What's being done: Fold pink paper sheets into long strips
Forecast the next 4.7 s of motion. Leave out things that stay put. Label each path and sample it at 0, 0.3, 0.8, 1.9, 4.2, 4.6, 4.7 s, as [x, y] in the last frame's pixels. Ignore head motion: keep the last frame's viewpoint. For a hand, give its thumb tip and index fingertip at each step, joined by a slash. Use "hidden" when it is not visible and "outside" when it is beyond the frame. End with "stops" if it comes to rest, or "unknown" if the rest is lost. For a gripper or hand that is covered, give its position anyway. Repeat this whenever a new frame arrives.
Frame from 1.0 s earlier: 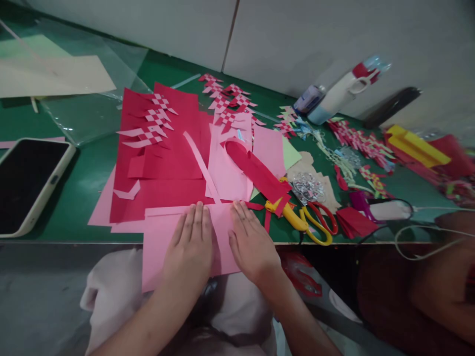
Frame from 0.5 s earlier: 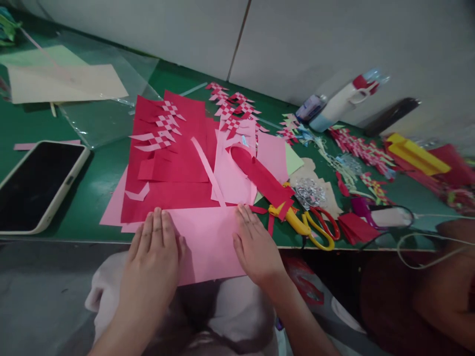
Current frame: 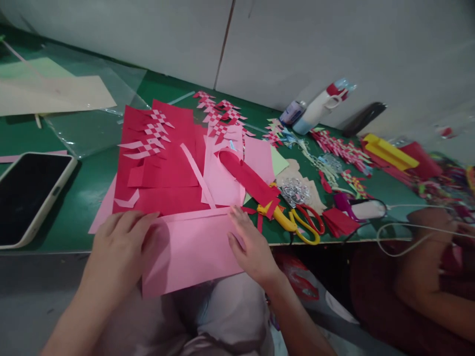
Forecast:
pink paper sheet with a folded edge: [194, 248] [199, 245] [193, 319] outside outside outside outside
left hand: [158, 228]/[157, 215] [158, 244]/[154, 242] [154, 344]/[149, 347] outside unknown
right hand: [232, 233]/[226, 211] [232, 236]/[224, 233] [220, 279]/[218, 276] outside outside outside outside

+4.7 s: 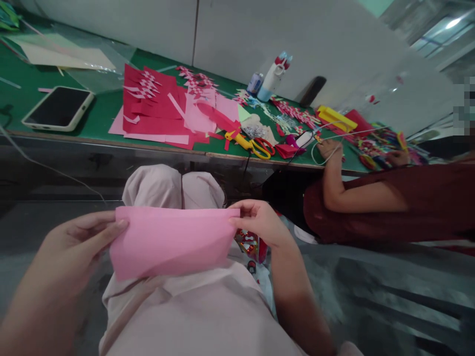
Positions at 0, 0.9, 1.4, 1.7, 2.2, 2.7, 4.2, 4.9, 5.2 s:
pink paper sheet with a folded edge: [174, 240] [181, 252] [183, 251] [183, 254] [185, 251] [184, 251] [183, 251] [180, 248] [185, 250]
left hand: [133, 226]/[124, 215] [174, 233]/[174, 238] unknown
right hand: [226, 222]/[225, 211] [166, 228]/[170, 223] [170, 232]/[174, 225] [167, 233]/[174, 225] [167, 237]/[173, 226] [167, 235]/[173, 225] [171, 236]/[172, 223] [167, 218]/[174, 222] [171, 233]/[175, 223]

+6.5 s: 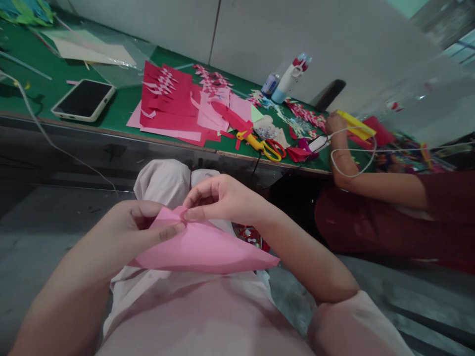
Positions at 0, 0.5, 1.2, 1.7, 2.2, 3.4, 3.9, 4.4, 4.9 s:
pink paper sheet with a folded edge: [196, 246] [199, 248] [198, 247] [198, 247] [198, 246] [187, 218] [165, 215] [166, 215] [171, 220]
right hand: [183, 224]/[183, 216] [183, 222]/[186, 215] [185, 225]/[186, 216] [186, 225]/[188, 218] [186, 230]/[189, 217] [175, 198]/[182, 195] [156, 213]/[166, 209] [158, 194]/[164, 194] [154, 192]/[166, 193]

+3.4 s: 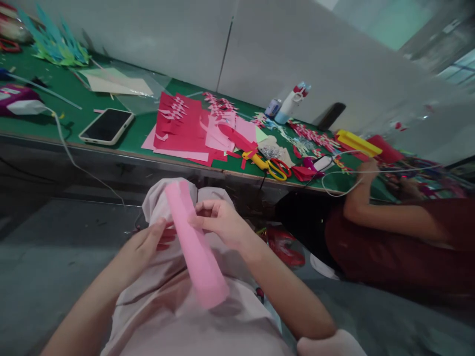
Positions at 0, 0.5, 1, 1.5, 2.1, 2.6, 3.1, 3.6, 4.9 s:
pink paper sheet with a folded edge: [194, 242] [173, 237] [175, 239] [180, 245] [180, 246] [180, 246] [179, 246] [176, 244] [177, 249]
right hand: [185, 223]/[190, 218] [165, 236]/[174, 232] [169, 218]/[174, 217] [166, 218]/[176, 217] [168, 225]/[177, 218] [170, 227]/[178, 219] [171, 231]/[179, 223] [169, 233]/[179, 225] [175, 226]/[180, 220]

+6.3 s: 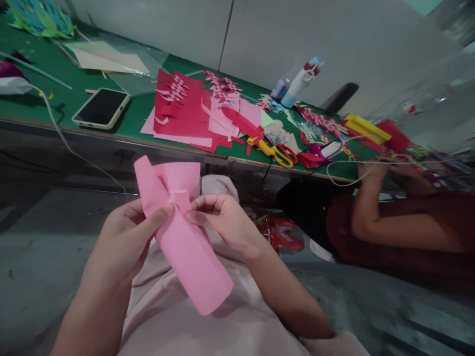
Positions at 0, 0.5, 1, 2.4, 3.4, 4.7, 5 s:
pink paper sheet with a folded edge: [181, 229] [178, 220] [185, 217] [179, 217] [177, 214] [206, 199] [201, 204]
left hand: [179, 205]/[173, 203] [174, 204]/[169, 202] [186, 208]/[183, 205] [186, 206]/[182, 201] [181, 204]/[174, 202] [199, 212]/[201, 208] [196, 217]/[192, 211]
right hand: [184, 220]/[189, 215] [184, 222]/[188, 214] [183, 209]/[191, 206] [185, 213]/[190, 206] [187, 215]/[191, 212] [190, 211]/[195, 207] [194, 210]/[198, 207]

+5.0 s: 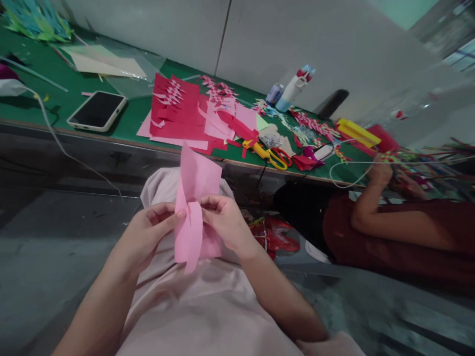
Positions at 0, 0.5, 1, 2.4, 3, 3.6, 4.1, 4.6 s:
pink paper sheet with a folded edge: [196, 206] [194, 209] [193, 209] [191, 195] [188, 189] [186, 181] [192, 186] [191, 191]
left hand: [191, 219]/[187, 213] [187, 219]/[177, 223] [188, 215]/[181, 222] [184, 212]/[178, 214] [179, 210]/[175, 210] [176, 210]/[172, 209] [187, 215]/[182, 202] [188, 212]/[184, 203]
right hand: [188, 211]/[193, 209] [190, 215]/[192, 213] [191, 213]/[193, 211] [189, 220]/[192, 215] [187, 221]/[191, 217] [189, 221]/[193, 217] [194, 214]/[196, 213] [193, 213]/[196, 210]

